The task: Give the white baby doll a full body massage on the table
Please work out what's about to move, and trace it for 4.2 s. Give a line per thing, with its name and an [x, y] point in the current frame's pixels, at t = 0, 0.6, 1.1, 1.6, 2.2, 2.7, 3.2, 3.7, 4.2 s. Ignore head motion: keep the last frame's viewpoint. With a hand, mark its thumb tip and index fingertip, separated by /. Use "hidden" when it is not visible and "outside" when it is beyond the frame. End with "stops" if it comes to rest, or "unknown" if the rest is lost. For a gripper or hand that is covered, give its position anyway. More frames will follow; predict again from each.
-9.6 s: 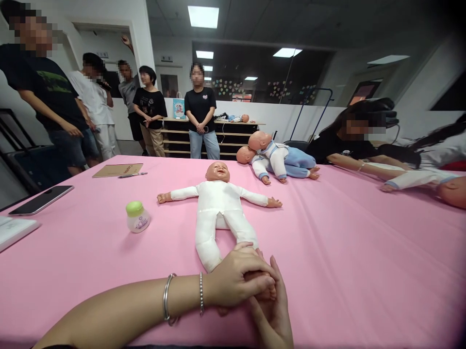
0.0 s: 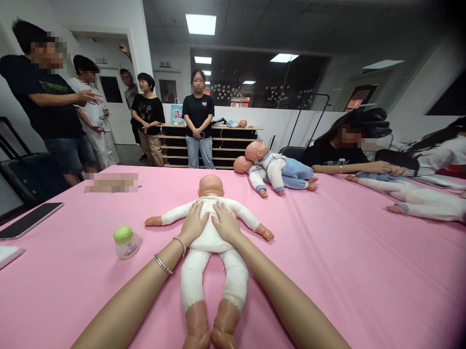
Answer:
small bottle with green cap: [126, 242] [119, 240] [150, 233] [188, 253] [148, 241] stops
left hand: [207, 212]/[203, 202] [143, 233]/[121, 219] [155, 235]/[144, 219] [186, 256]/[200, 248] [186, 257]/[172, 228] [272, 316]/[272, 261] [222, 230]/[229, 219] [214, 217]/[218, 206] [211, 209]/[213, 201]
right hand: [212, 216]/[212, 204] [214, 227]/[206, 221] [208, 239]/[197, 236] [208, 238]/[192, 238] [209, 246]/[189, 237] [232, 251]/[242, 226] unknown

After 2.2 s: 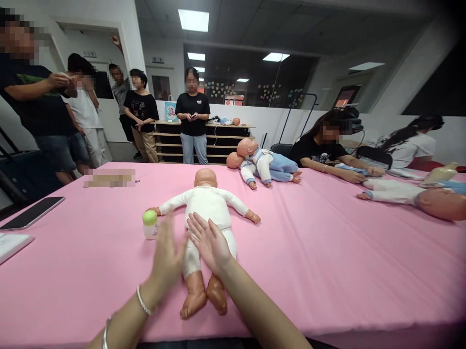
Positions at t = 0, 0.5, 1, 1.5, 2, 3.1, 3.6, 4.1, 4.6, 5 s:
left hand: [185, 232]/[174, 208] [250, 263]/[252, 228] [215, 213]/[222, 205] [208, 203]/[212, 195] [206, 198]/[208, 191] [205, 200]/[193, 191] [206, 201]/[192, 191] [207, 202]/[202, 189] [202, 197]/[195, 188] [202, 197]/[197, 188]
right hand: [204, 223]/[188, 217] [222, 224]/[231, 207] unknown

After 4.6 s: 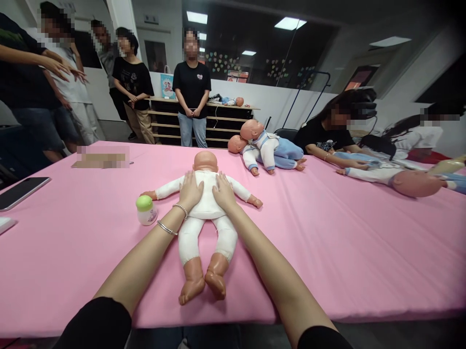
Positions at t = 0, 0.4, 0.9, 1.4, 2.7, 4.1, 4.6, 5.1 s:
left hand: [203, 182]/[195, 172] [203, 182]/[197, 173] [184, 183]/[179, 177] [179, 184]/[177, 177] [195, 179]/[194, 169] [208, 214]/[210, 223] [200, 187]/[205, 194] [200, 184]/[202, 179]
right hand: [213, 187]/[215, 175] [212, 186]/[214, 176] [233, 185]/[237, 179] [234, 186]/[238, 179] [226, 180]/[226, 172] [217, 214]/[208, 214] [216, 193]/[209, 192] [216, 189]/[211, 182]

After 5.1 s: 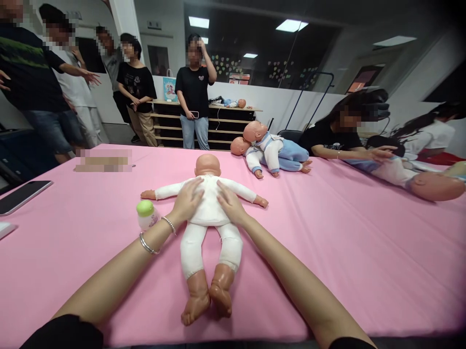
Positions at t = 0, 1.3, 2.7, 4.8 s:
left hand: [202, 189]/[204, 183] [207, 205]/[207, 210] [182, 189]/[179, 182] [220, 171]/[199, 166]
right hand: [218, 194]/[214, 187] [214, 203]/[212, 211] [250, 190]/[253, 186] [226, 199]/[224, 195]

